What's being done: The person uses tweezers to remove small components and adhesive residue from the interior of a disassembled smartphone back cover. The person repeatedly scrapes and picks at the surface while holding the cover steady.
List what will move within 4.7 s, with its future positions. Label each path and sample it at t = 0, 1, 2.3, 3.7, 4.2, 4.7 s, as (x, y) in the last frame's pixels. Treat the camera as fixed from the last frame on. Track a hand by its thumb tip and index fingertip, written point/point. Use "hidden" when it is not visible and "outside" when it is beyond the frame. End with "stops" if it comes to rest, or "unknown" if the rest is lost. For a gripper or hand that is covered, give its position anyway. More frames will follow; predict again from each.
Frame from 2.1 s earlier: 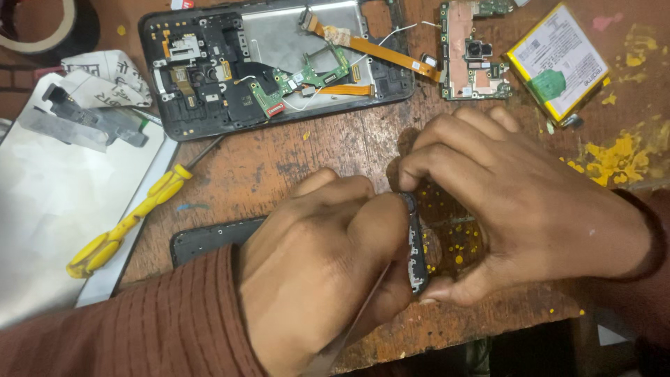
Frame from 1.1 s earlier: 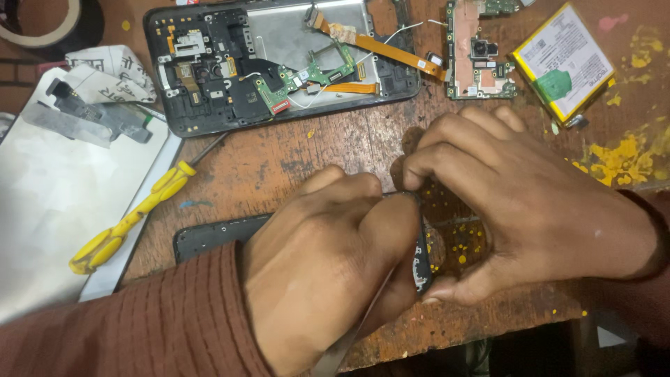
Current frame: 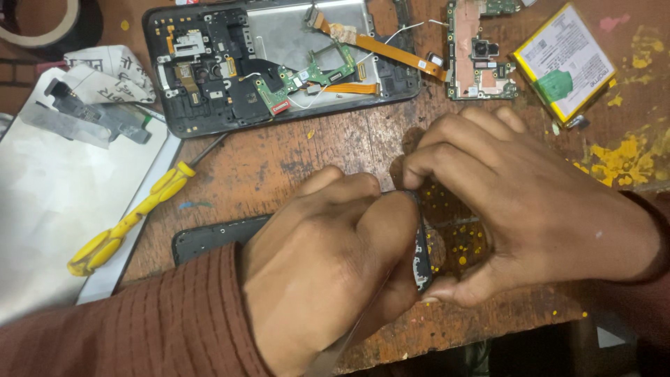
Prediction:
metal tweezers: (361, 317) (367, 313) (352, 303) (342, 304) (340, 308) (340, 315)
left hand: (404, 285)/(392, 262) (403, 289)/(388, 260) (383, 261)/(382, 251) (388, 271)/(372, 252) (385, 304)/(360, 285) (382, 312)/(361, 292)
right hand: (438, 295)/(416, 177) (439, 293)/(421, 178) (439, 292)/(428, 191) (461, 220)/(426, 199) (443, 231)/(431, 200) (460, 206)/(440, 191)

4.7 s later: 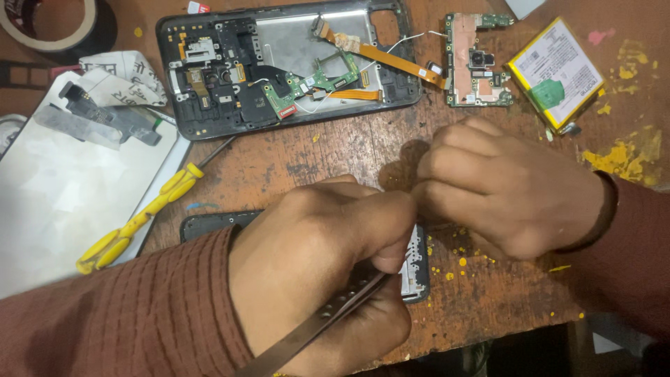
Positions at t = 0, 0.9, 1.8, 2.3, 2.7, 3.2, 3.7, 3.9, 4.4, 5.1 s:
metal tweezers: (341, 305) (357, 308) (369, 309) (364, 317) (363, 328) (368, 325) (377, 297) (377, 282) (386, 284) (370, 251)
black smartphone back cover: (305, 254) (307, 255) (312, 253) (309, 253) (311, 251) (315, 247) (324, 245) (331, 245) (338, 252) (352, 254)
left hand: (382, 304)/(361, 281) (400, 287)/(399, 261) (398, 287)/(399, 264) (399, 301)/(395, 275) (414, 295)/(409, 268) (404, 301)/(401, 267) (405, 297)/(400, 268) (402, 280)/(397, 261) (418, 267)/(409, 254) (415, 231)/(395, 215)
right hand: (457, 212)/(438, 197) (476, 271)/(451, 161) (450, 284)/(434, 191) (448, 284)/(435, 193) (444, 279)/(435, 194) (449, 284)/(435, 189) (434, 223)/(440, 201) (443, 222)/(442, 203) (484, 153)/(456, 145) (472, 237)/(459, 217)

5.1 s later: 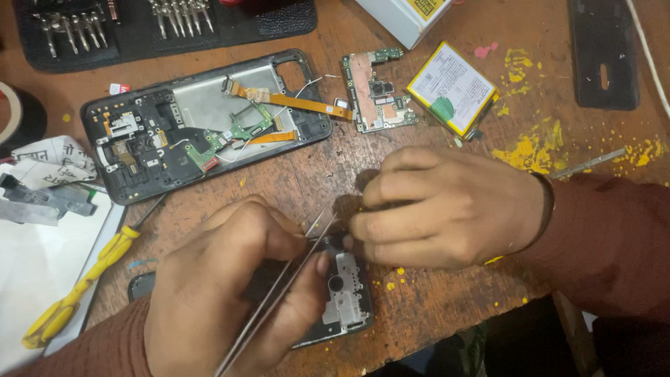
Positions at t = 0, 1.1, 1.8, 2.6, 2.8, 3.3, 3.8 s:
metal tweezers: (274, 293) (284, 290) (281, 301) (305, 324) (309, 321) (314, 328) (310, 330)
black smartphone back cover: (251, 301) (250, 305) (246, 305) (235, 302) (231, 301) stops
left hand: (318, 265)/(289, 257) (321, 274)/(287, 263) (305, 278)/(288, 263) (331, 300)/(319, 283) (330, 304)/(316, 290) (332, 290)/(317, 278) (332, 298)/(313, 286)
right hand: (379, 257)/(364, 242) (370, 272)/(360, 254) (405, 338)/(351, 208) (376, 301)/(339, 227) (373, 302)/(337, 228) stops

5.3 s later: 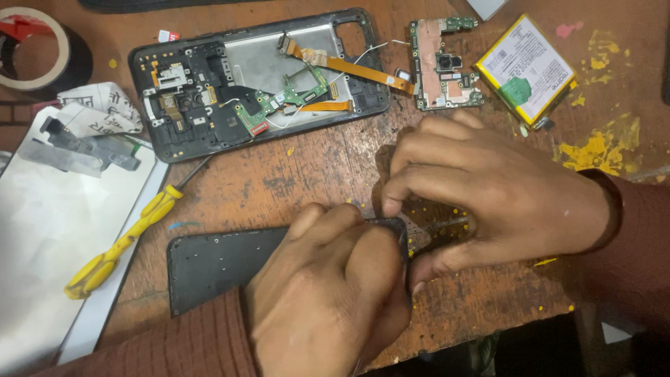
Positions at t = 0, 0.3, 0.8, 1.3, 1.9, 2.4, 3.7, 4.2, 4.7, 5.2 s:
metal tweezers: (371, 323) hidden hidden hidden (363, 305) (369, 314) (378, 321) (383, 320) (383, 320) hidden
left hand: (409, 266)/(380, 268) (412, 275)/(384, 271) (410, 270)/(380, 263) (384, 280)/(380, 269) (371, 279)/(366, 272) (366, 298)/(366, 288) (394, 304)/(393, 288) (393, 312)/(389, 297) (389, 299)/(387, 280) (387, 272)/(385, 271)
right hand: (424, 293)/(395, 212) (421, 293)/(390, 210) (422, 283)/(395, 207) (411, 250)/(395, 211) (412, 237)/(425, 213) (405, 234)/(417, 210) (434, 280)/(401, 233) (436, 271)/(402, 241) (440, 273)/(406, 243) (442, 270)/(408, 244)

